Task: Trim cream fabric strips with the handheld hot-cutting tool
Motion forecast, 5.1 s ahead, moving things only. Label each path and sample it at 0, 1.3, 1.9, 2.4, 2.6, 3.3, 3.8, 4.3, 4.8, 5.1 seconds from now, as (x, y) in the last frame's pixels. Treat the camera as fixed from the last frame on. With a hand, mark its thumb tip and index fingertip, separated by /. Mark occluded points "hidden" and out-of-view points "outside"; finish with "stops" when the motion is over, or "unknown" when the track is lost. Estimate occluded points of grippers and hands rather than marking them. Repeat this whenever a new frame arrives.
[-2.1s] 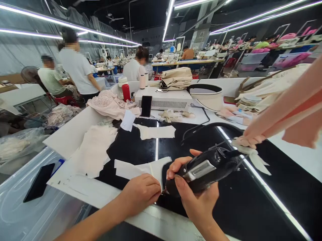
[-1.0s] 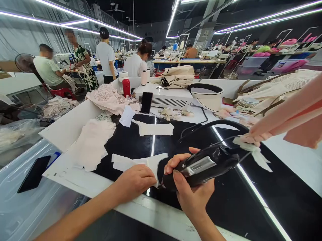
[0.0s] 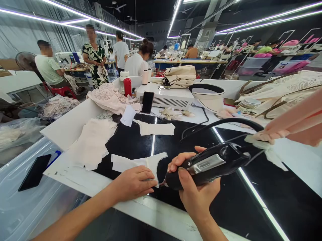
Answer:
black handheld hot-cutting tool: (209, 165) (202, 163) (202, 164) (218, 148) (215, 146) (209, 146) (209, 145) (205, 144) stops
cream fabric strip with forked end: (141, 163) (141, 164) (141, 165) (139, 174) (134, 174) (128, 170) stops
left hand: (155, 190)/(157, 184) (154, 190)/(157, 185) (152, 192)/(155, 185) (156, 185)/(160, 183) (161, 178)/(168, 176) (160, 174)/(165, 172) stops
right hand: (177, 163)/(194, 148) (173, 163)/(191, 149) (172, 164)/(189, 150) (190, 147)/(204, 147) (188, 147)/(201, 147) (185, 147)/(198, 143) (184, 145)/(197, 142) (181, 144)/(194, 140) (180, 142)/(192, 140) (182, 143)/(192, 142)

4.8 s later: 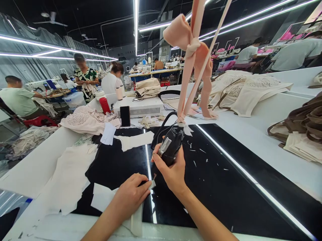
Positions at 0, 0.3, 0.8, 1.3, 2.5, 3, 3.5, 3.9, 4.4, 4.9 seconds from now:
black handheld hot-cutting tool: (170, 145) (171, 145) (170, 145) (170, 145) (174, 150) (176, 152) (178, 153) (173, 150) (165, 150) (173, 150)
left hand: (148, 187)/(153, 183) (149, 187)/(153, 183) (148, 187)/(152, 183) (147, 187)/(151, 182) (145, 186)/(150, 180) (143, 193)/(150, 191) stops
right hand: (153, 151)/(162, 146) (154, 152)/(162, 149) (153, 152)/(161, 148) (153, 151)/(162, 148) (155, 156)/(165, 149) (157, 158)/(166, 151) (157, 158)/(168, 147) (153, 154)/(164, 142) (149, 155)/(158, 144) (153, 155)/(163, 143)

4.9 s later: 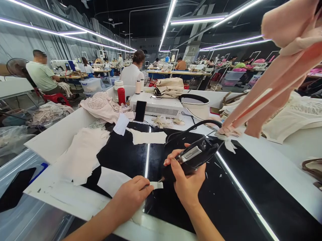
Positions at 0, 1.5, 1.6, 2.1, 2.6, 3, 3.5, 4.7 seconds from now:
black handheld hot-cutting tool: (194, 156) (199, 171) (200, 172) (203, 179) (205, 182) (206, 184) (196, 171) (177, 160)
left hand: (147, 189)/(153, 188) (134, 188)/(146, 184) (134, 189)/(146, 186) (134, 190)/(145, 191) (148, 213)/(151, 190) (151, 230)/(154, 195) (149, 230)/(153, 196) (146, 230)/(152, 198)
right hand: (169, 156)/(184, 147) (172, 168)/(189, 157) (172, 168)/(190, 159) (172, 174)/(190, 164) (171, 178)/(191, 166) (171, 179)/(191, 167) (169, 167)/(186, 158) (156, 160)/(168, 155)

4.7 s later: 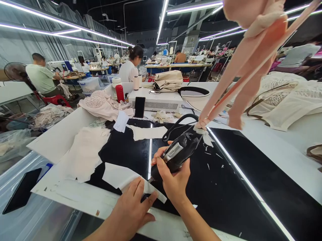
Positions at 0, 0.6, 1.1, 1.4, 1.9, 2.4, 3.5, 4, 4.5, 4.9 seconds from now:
black handheld hot-cutting tool: (177, 153) (174, 149) (171, 147) (173, 146) (202, 165) (205, 168) (202, 169) (202, 170) (196, 161) (192, 160)
cream fabric strip with forked end: (129, 177) (128, 178) (129, 177) (131, 177) (139, 178) (139, 184) (132, 178) (129, 180) stops
left hand: (151, 222)/(155, 191) (153, 222)/(156, 192) (155, 222)/(156, 192) (152, 208)/(154, 188) (132, 182)/(138, 176) (133, 181)/(135, 182) (151, 194)/(157, 191) (148, 196)/(155, 192) stops
right hand: (156, 155)/(168, 148) (153, 152)/(164, 146) (150, 151)/(161, 143) (153, 148)/(164, 140) (174, 167)/(187, 153) (177, 166)/(191, 155) (173, 167)/(188, 156) (174, 170)/(188, 158) (170, 161)/(183, 150) (167, 160)/(180, 151)

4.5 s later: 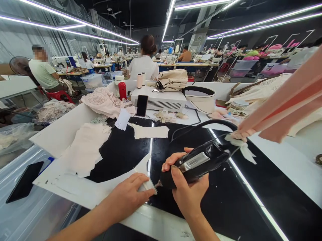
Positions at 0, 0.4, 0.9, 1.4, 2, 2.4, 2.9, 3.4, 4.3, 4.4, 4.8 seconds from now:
black handheld hot-cutting tool: (198, 163) (193, 161) (187, 155) (189, 162) (186, 155) (179, 152) (177, 153) (179, 154) (169, 147) (168, 146) (166, 142)
cream fabric strip with forked end: (128, 177) (128, 177) (129, 177) (139, 180) (140, 181) (141, 181) (143, 187) (135, 196) stops
left hand: (146, 193)/(155, 190) (146, 193)/(155, 190) (146, 194)/(155, 191) (145, 195)/(149, 186) (144, 195)/(149, 186) (143, 195)/(149, 186) (146, 195)/(147, 188) (141, 181)/(145, 179) (140, 186)/(146, 184) stops
right hand: (171, 161)/(185, 151) (168, 160)/(182, 151) (163, 157)/(176, 148) (164, 161)/(178, 152) (162, 157)/(177, 147) (160, 153)/(174, 143) (158, 156)/(171, 146) (158, 156)/(171, 148) (155, 150)/(167, 142) (154, 149)/(167, 142) (153, 146)/(165, 139)

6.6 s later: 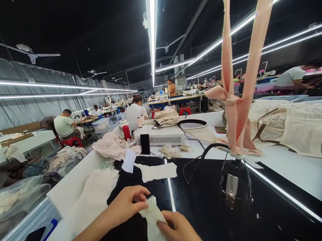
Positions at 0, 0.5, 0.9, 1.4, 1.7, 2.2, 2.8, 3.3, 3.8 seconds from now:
cream fabric strip with forked end: (153, 220) (152, 171) (155, 173) (155, 173) (154, 173) (158, 174) stops
left hand: (147, 207)/(150, 198) (140, 168)/(141, 170) (146, 180)/(149, 181) (144, 176)/(147, 180) (139, 176)/(145, 177) (153, 175)/(155, 170) (151, 177)/(151, 169) (131, 183)/(133, 181) (97, 189)/(97, 192)
right hand: (156, 222)/(156, 232) (165, 172)/(158, 170) (170, 173)/(162, 169) (170, 174)/(163, 172) (175, 177)/(164, 173) (169, 174)/(160, 167) (166, 176)/(163, 171) (158, 184)/(156, 173) (147, 200)/(142, 190)

